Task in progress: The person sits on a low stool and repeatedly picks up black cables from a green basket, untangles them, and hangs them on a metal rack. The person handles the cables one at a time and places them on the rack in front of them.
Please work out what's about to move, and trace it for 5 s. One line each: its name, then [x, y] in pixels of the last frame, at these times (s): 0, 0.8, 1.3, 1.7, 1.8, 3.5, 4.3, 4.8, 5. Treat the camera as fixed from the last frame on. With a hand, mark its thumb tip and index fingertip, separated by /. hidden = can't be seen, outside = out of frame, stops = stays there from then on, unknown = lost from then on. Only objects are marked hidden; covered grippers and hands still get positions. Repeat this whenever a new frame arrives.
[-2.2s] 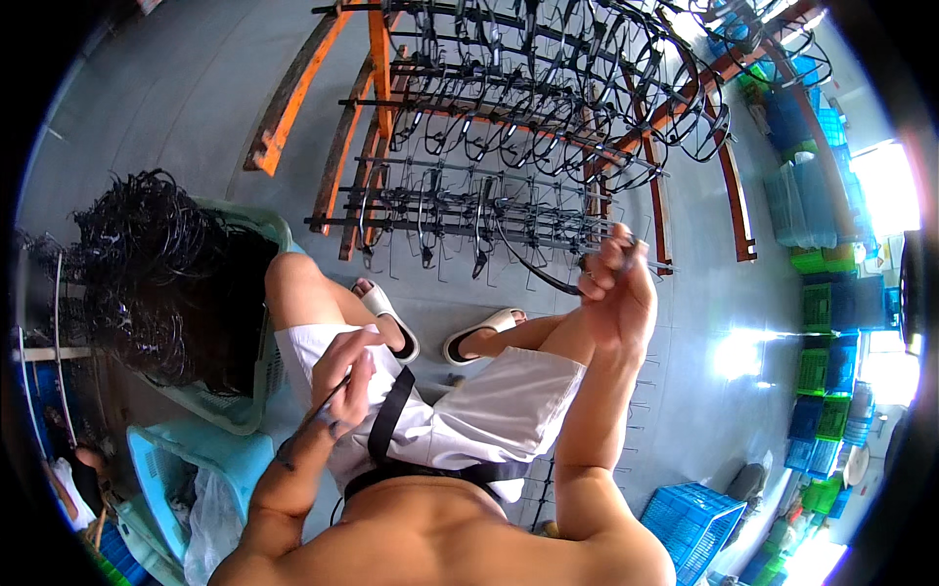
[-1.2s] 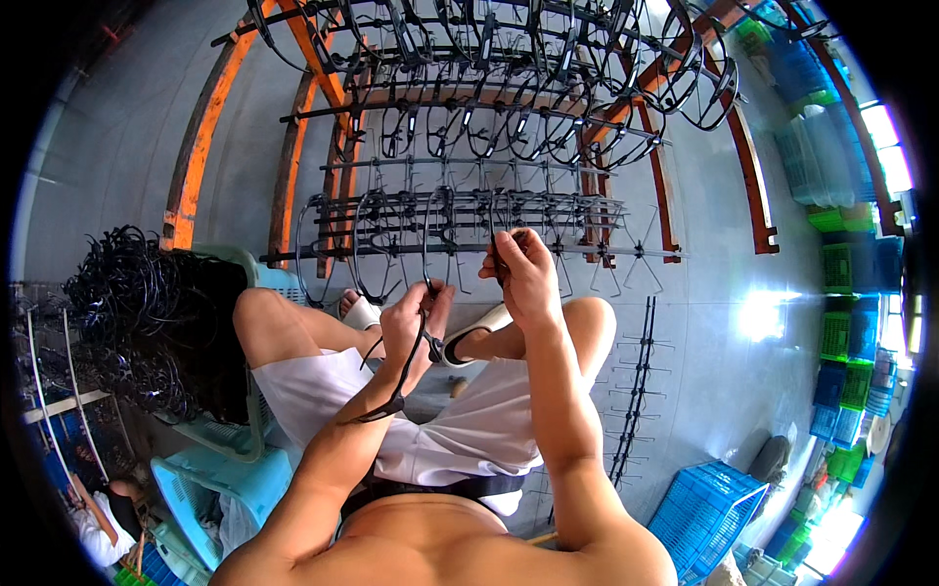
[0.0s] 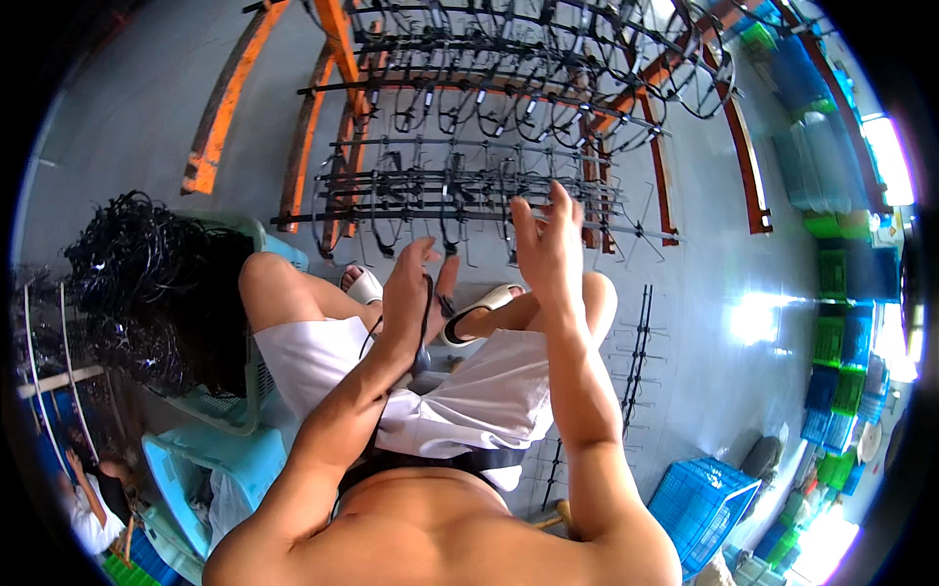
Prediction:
curved black plastic frame: [423, 340] [487, 374] [568, 215] [568, 213] [567, 212] hidden hidden hidden hidden
curved black plastic frame: hidden hidden hidden hidden hidden hidden [193, 348] [188, 373] [266, 351]
curved black plastic frame: hidden hidden hidden hidden hidden hidden [213, 377] [214, 408] [278, 419]
left hand: [449, 264]/[437, 255] [453, 310]/[465, 272] [519, 263]/[502, 251] [517, 266]/[503, 267] [517, 266]/[504, 268] [394, 298]/[380, 279] [218, 385]/[211, 383] [253, 403]/[234, 398] [303, 385]/[272, 389]
right hand: [508, 211]/[532, 191] [489, 341]/[467, 341] [576, 188]/[569, 194] [572, 198]/[568, 204] [571, 199]/[567, 205] [627, 212]/[636, 194] [227, 370]/[210, 344] [233, 376]/[237, 391] [319, 362]/[308, 385]

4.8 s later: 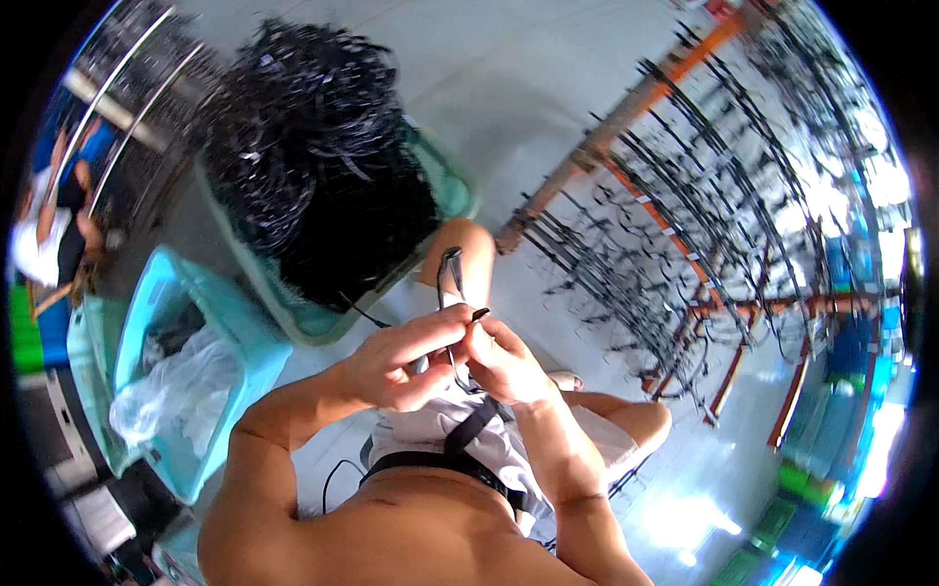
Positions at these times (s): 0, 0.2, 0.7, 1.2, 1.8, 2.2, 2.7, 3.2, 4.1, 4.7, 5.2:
curved black plastic frame: [448, 293] [554, 341] [746, 419] [695, 385] [697, 385] [696, 385] [694, 388] [699, 386] [714, 393] stops
curved black plastic frame: [396, 331] [481, 391] [551, 401] [578, 420] [618, 321] [615, 324] [622, 318] [621, 321] [631, 492] [703, 399] [706, 406]
left hand: [450, 358]/[456, 346] [525, 378]/[518, 369] [545, 453]/[551, 441] [633, 396]/[660, 368] [632, 371]/[634, 352] [633, 370]/[634, 350] [641, 364]/[643, 335] [639, 365]/[641, 338] [620, 478]/[627, 475] [671, 419]/[668, 402] [676, 415]/[667, 411]
right hand: [471, 327]/[433, 334] [576, 376]/[540, 383] [749, 427]/[746, 413] [709, 378]/[700, 382] [707, 383]/[699, 385] [705, 383]/[697, 387] [699, 392]/[692, 398] [709, 386]/[698, 392] [657, 500]/[665, 465] [718, 388]/[711, 390] [717, 402]/[709, 404]

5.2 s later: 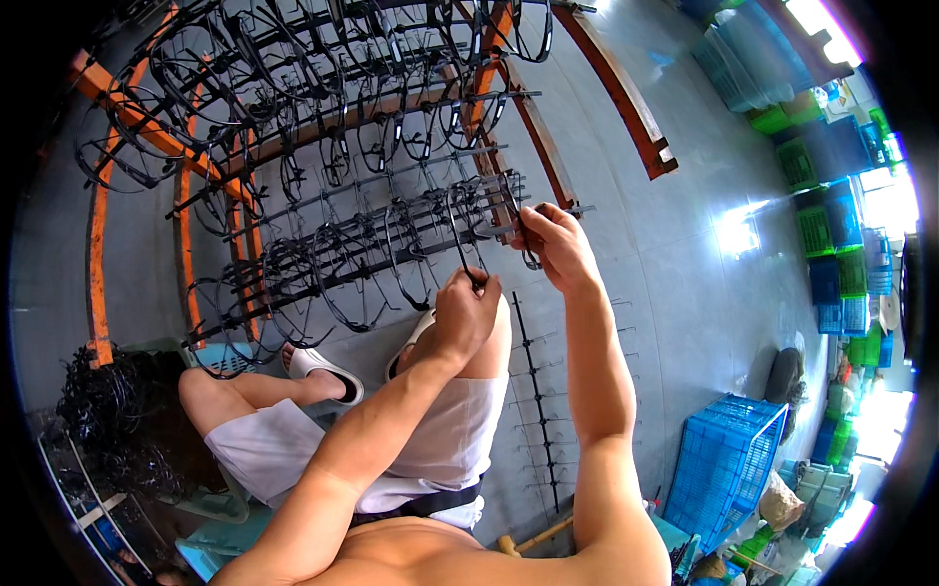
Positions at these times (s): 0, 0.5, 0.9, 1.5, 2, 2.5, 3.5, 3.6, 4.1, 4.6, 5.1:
curved black plastic frame: [521, 223] [520, 224] [523, 220] [510, 193] [510, 193] [510, 193] hidden hidden hidden hidden hidden
black metal rod with hooks: [374, 270] [374, 270] [374, 270] [374, 270] [374, 270] [374, 270] [356, 268] [340, 280] stops
left hand: [493, 276]/[482, 282] [491, 279]/[479, 284] [498, 272]/[487, 277] [499, 274]/[492, 278] [496, 278]/[488, 282] [496, 279]/[489, 284] [413, 430]/[410, 414] [267, 463]/[282, 449] [233, 426]/[225, 421] [171, 471]/[160, 465] [168, 477]/[171, 475]
right hand: [525, 206]/[520, 219] [527, 206]/[528, 229] [527, 195]/[535, 198] [465, 195]/[467, 197] [464, 183]/[456, 199] [463, 185]/[457, 196] [492, 268]/[513, 256] [470, 329]/[493, 309] [274, 417]/[268, 397] [256, 442]/[249, 426] [192, 502]/[180, 473]

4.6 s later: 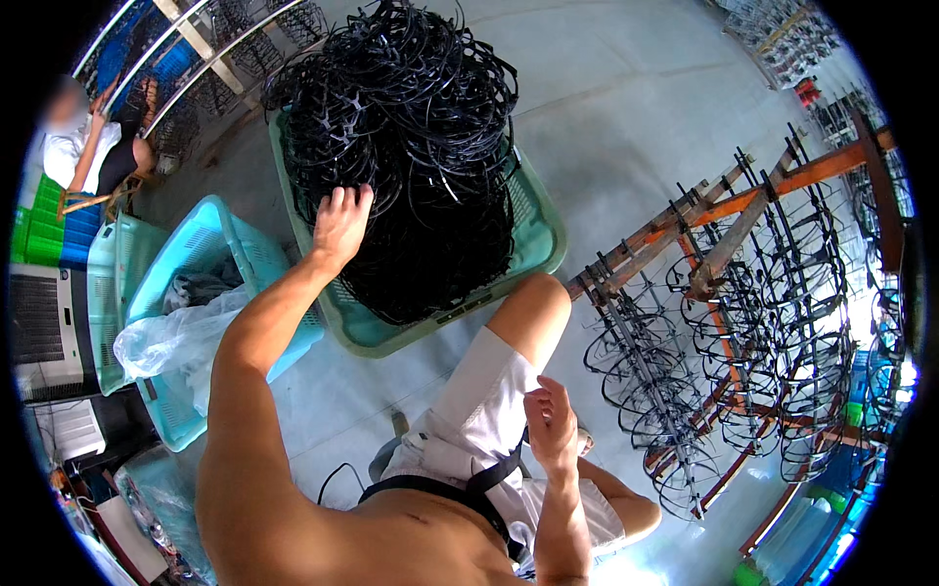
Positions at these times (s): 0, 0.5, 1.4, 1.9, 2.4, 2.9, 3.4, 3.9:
bunch of black plastic frames: hidden [462, 242] [554, 361] [530, 370] [551, 362] [554, 364] [555, 353] [574, 346]
curved black plastic frame: hidden hidden hidden [692, 378] [667, 354] [668, 354] [661, 355] [658, 360]
left hand: [358, 209]/[361, 190] [423, 270]/[415, 264] [555, 389]/[564, 379] [581, 404]/[590, 394] [593, 383]/[605, 374] [599, 382]/[607, 376] [606, 376]/[608, 358] [619, 375]/[614, 365]
right hand: [529, 400]/[537, 382] [408, 326]/[428, 283] [582, 405]/[590, 401] [677, 413]/[676, 401] [660, 367]/[653, 361] [664, 366]/[655, 359] [637, 381]/[643, 365] [618, 391]/[646, 378]

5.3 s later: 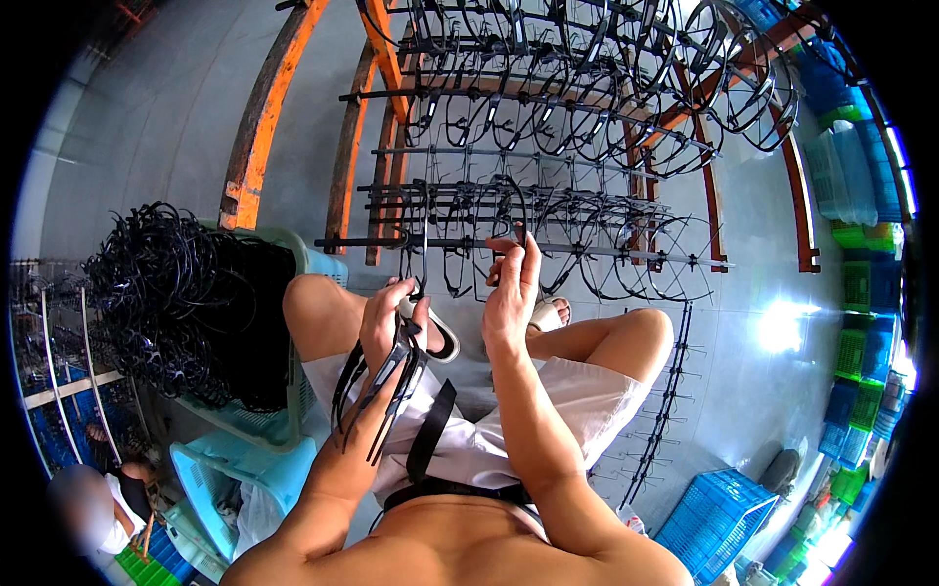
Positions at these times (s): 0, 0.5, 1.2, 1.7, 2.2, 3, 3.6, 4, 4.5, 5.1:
bunch of black plastic frames: [384, 369] [380, 358] [356, 400] [418, 417] [439, 388] [437, 384] [418, 392] [427, 399] [476, 371] [476, 369]
curved black plastic frame: [521, 217] [503, 229] [504, 242] stops
curved black plastic frame: hidden hidden hidden [666, 356] [565, 216] [570, 229] [576, 247] stops
left hand: [424, 303]/[408, 284] [425, 284]/[407, 266] [441, 368]/[427, 325] [483, 382]/[481, 340] [484, 307]/[476, 291] [486, 302]/[476, 288] [482, 305]/[465, 280] [505, 371]/[525, 332] [546, 318]/[540, 290] unknown
right hand: [517, 251]/[514, 229] [486, 284]/[491, 259] [428, 378]/[426, 348] [668, 352]/[656, 340] [572, 240]/[556, 227] [568, 259]/[556, 240] [539, 310]/[572, 278] [555, 367]/[543, 364] [624, 240]/[615, 235] [619, 234]/[606, 231]

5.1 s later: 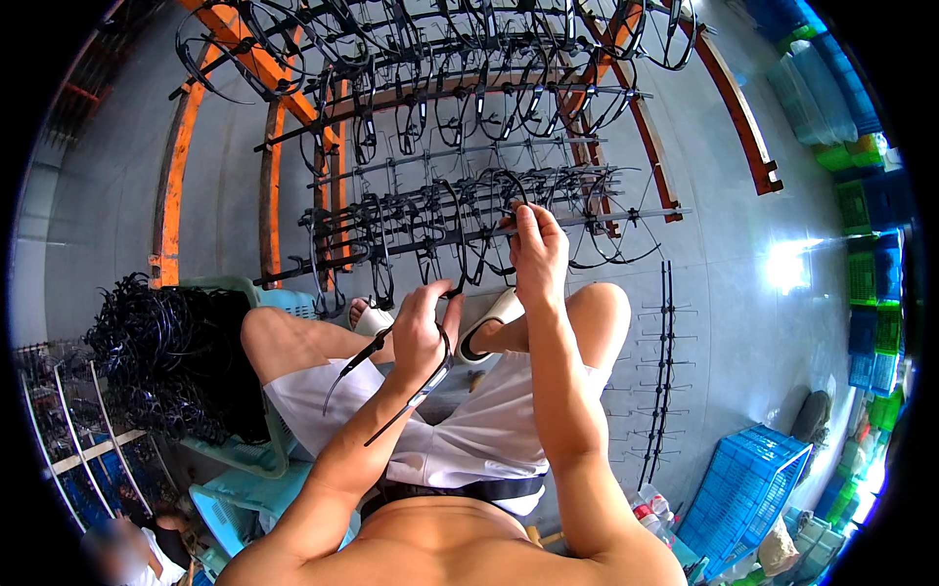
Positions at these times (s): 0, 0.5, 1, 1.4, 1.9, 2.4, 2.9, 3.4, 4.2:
curved black plastic frame: [521, 198] [521, 198] [528, 223] [526, 220] [529, 226] [529, 226] [529, 226] [529, 226] hidden
curved black plastic frame: hidden hidden hidden hidden [451, 380] [588, 204] [581, 196] [582, 214] hidden
right hand: [525, 207]/[513, 207] [525, 206]/[512, 203] [517, 276]/[525, 250] [514, 278]/[528, 249] [478, 381]/[467, 375] [593, 214]/[580, 216] [586, 203]/[570, 206] [574, 262]/[573, 242] [606, 276]/[620, 256]

